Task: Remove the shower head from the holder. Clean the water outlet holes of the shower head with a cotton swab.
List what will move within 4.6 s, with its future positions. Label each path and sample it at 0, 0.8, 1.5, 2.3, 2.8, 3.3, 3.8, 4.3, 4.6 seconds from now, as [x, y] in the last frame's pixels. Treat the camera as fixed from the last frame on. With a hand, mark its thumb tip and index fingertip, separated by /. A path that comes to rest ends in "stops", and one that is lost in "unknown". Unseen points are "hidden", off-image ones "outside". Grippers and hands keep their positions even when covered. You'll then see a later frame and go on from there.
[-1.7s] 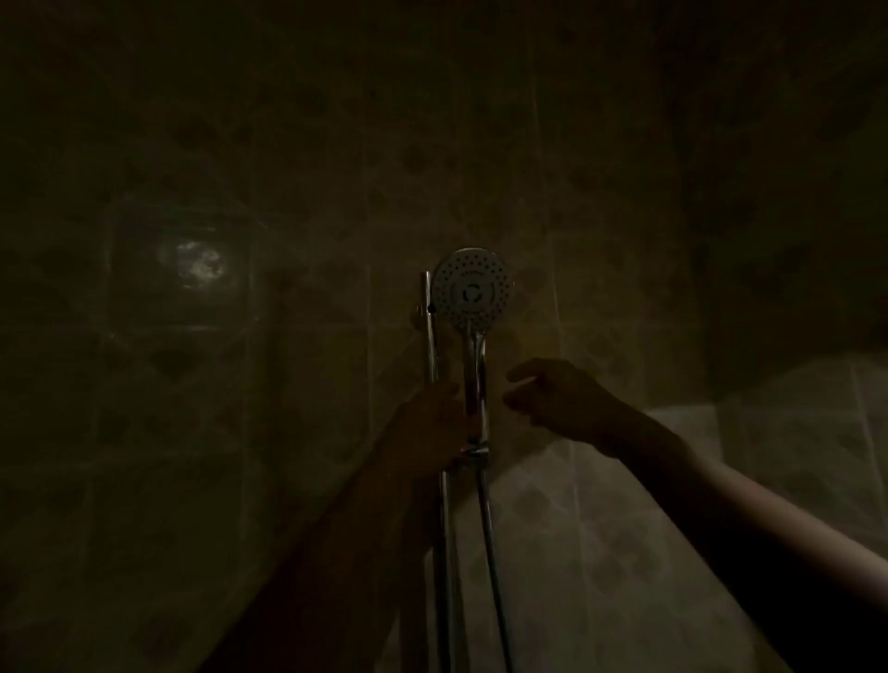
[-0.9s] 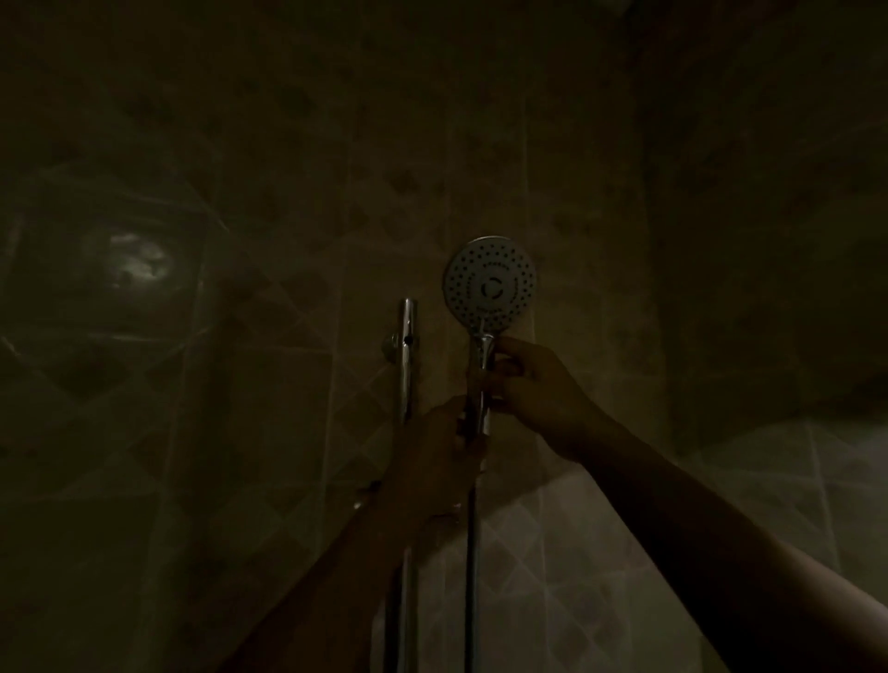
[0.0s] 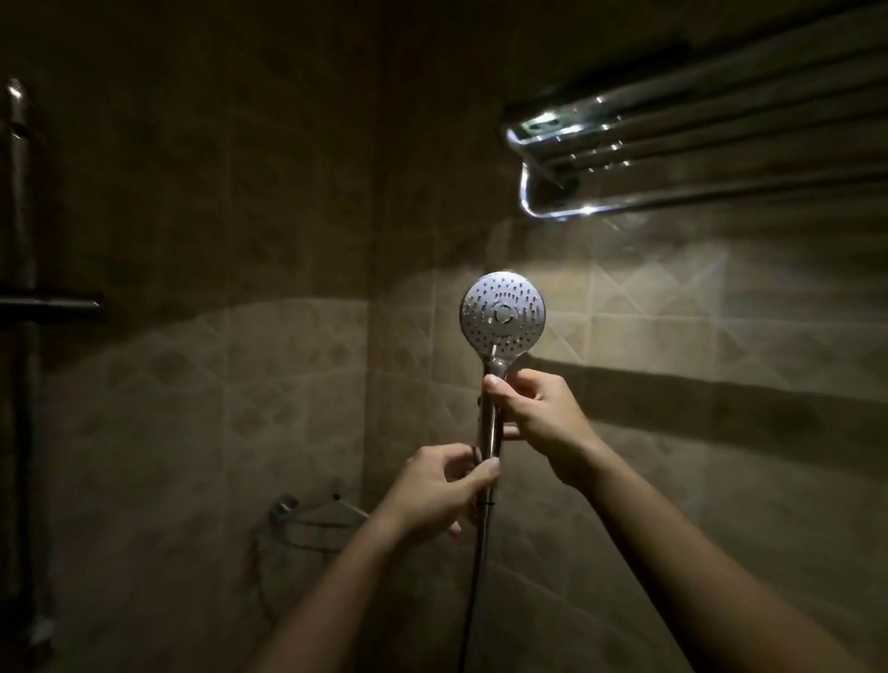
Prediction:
chrome handheld shower head: [498, 358] [651, 659] outside [552, 650] [560, 653] [558, 659] [543, 644] stops
flexible metal shower hose: [473, 590] outside outside outside outside outside outside outside outside
left hand: [496, 464]/[495, 480] outside outside outside outside outside outside outside outside
right hand: [488, 379]/[489, 399] [613, 667]/outside outside outside outside outside outside outside outside

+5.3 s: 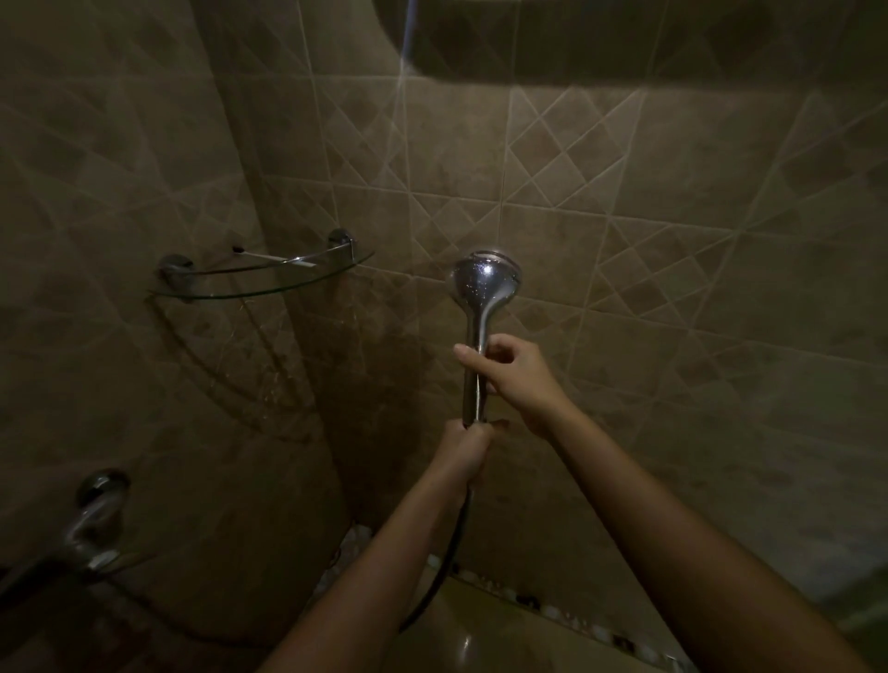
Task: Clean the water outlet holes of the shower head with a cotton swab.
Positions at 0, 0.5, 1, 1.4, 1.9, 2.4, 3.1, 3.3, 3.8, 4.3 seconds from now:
chrome handheld shower head: [480, 314] [482, 314] [471, 311] [487, 316] [491, 322] [483, 327] [472, 321] [470, 322] [473, 329] [473, 331]
flexible metal shower hose: [438, 581] [435, 571] [438, 578] [439, 578] [440, 580] [434, 591] stops
left hand: [504, 421]/[501, 429] [501, 423]/[496, 428] [505, 423]/[489, 428] [508, 429]/[497, 437] [513, 433]/[503, 441] [503, 441]/[497, 451] [498, 437]/[489, 446] [498, 443]/[495, 454] [490, 449]/[487, 458] [490, 443]/[492, 454]
right hand: [456, 348]/[473, 364] [456, 351]/[476, 358] [463, 348]/[467, 352] [464, 352]/[480, 360] [464, 363]/[473, 353] [469, 362]/[472, 365] [460, 369]/[463, 355] [466, 367]/[469, 363] [470, 365]/[463, 362] [451, 370]/[464, 373]

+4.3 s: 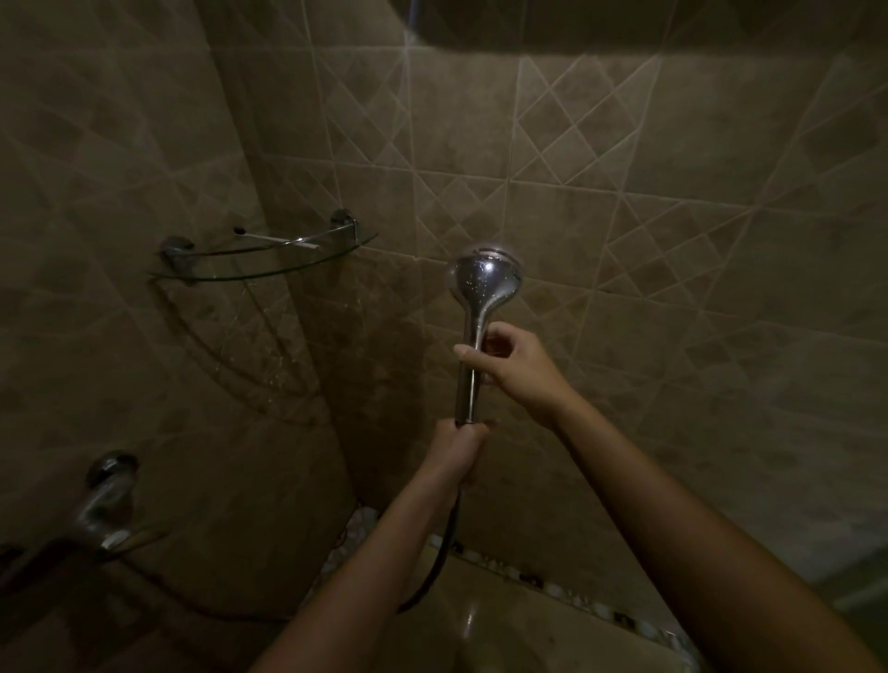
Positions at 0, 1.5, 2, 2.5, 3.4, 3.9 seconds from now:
chrome handheld shower head: [480, 312] [482, 293] [475, 302] [464, 301] [474, 305] [487, 293]
flexible metal shower hose: [436, 570] [432, 548] [431, 550] [432, 555] [436, 557] [412, 547]
left hand: [497, 425]/[499, 435] [495, 413]/[497, 422] [494, 420]/[492, 426] [494, 413]/[490, 423] [504, 427]/[502, 433] [471, 428]/[484, 429]
right hand: [458, 351]/[470, 355] [467, 330]/[470, 327] [468, 328]/[463, 332] [459, 333]/[456, 327] [474, 342]/[460, 334] [467, 336]/[467, 306]

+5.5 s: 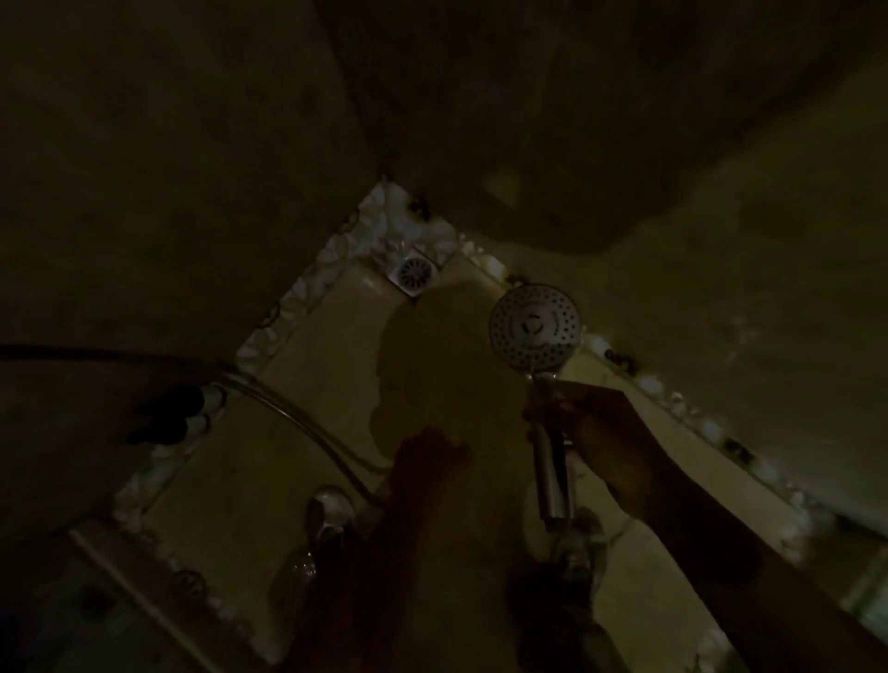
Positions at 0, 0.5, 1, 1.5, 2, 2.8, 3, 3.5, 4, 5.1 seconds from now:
chrome handheld shower head: [540, 368] [511, 416] [490, 354] hidden hidden hidden hidden hidden hidden hidden
flexible metal shower hose: [257, 391] [321, 404] outside stops
left hand: [468, 437]/[437, 434] [467, 427]/[448, 427] [457, 403]/[461, 404] unknown
right hand: [530, 398]/[526, 408] [508, 437]/[500, 435] [474, 382]/[468, 374] unknown

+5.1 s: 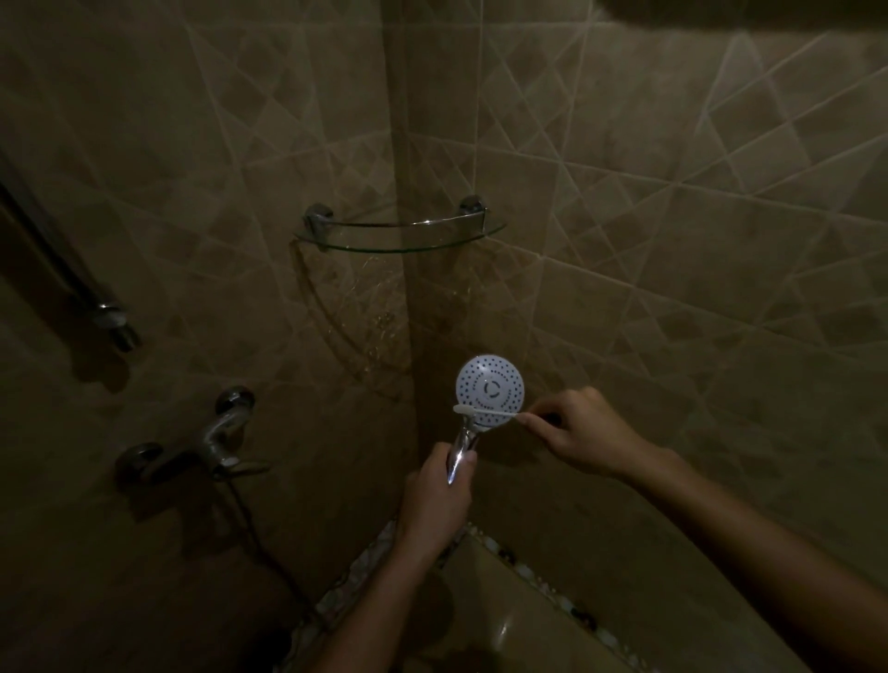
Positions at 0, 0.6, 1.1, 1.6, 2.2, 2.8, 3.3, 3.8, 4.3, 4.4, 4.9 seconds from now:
chrome handheld shower head: [477, 420] [473, 438] [478, 477] [474, 475] [480, 475] [482, 479] [482, 484] [482, 490] [481, 487] stops
white toothbrush with dark bristles: [497, 413] [495, 426] [529, 410] [494, 461] [522, 410] [501, 449] [532, 415] [501, 479] [523, 451] [531, 430] [512, 480]
left hand: [470, 450]/[464, 466] [465, 471]/[463, 494] [477, 510]/[480, 527] [472, 512]/[477, 538] [475, 508]/[481, 537] [476, 512]/[478, 538] [477, 520]/[480, 551] [474, 526]/[489, 549] [474, 521]/[479, 555] [474, 522]/[479, 558] [473, 516]/[486, 543]
right hand: [518, 417]/[518, 424] [520, 427]/[519, 434] [544, 417]/[542, 430] [518, 459]/[518, 470] [538, 419]/[545, 438] [523, 449]/[528, 466] [549, 429]/[548, 440] [530, 487]/[527, 494] [544, 457]/[546, 471] [553, 445]/[552, 457] [536, 486]/[539, 498]

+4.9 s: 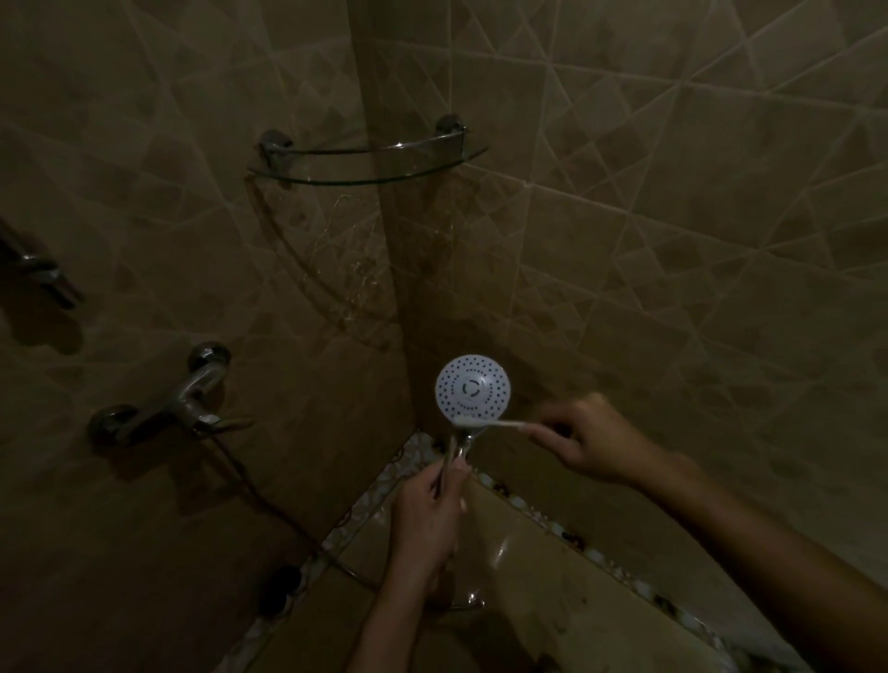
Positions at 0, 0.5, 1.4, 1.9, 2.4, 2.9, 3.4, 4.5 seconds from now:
white toothbrush with dark bristles: [498, 423] [539, 362] [526, 413] [552, 361] [513, 419] [533, 372] [524, 379] [507, 364]
left hand: [459, 460]/[472, 486] [469, 458]/[476, 487] [469, 452]/[477, 484] [459, 451]/[468, 479] [453, 456]/[466, 478] [451, 454]/[456, 488] [459, 455]/[466, 483] [451, 450]/[454, 481]
right hand: [522, 427]/[527, 439] [558, 377]/[553, 383] [551, 420]/[550, 432] [572, 378]/[566, 392] [541, 428]/[545, 443] [554, 383]/[554, 402] [549, 389]/[554, 402] [529, 374]/[530, 387]

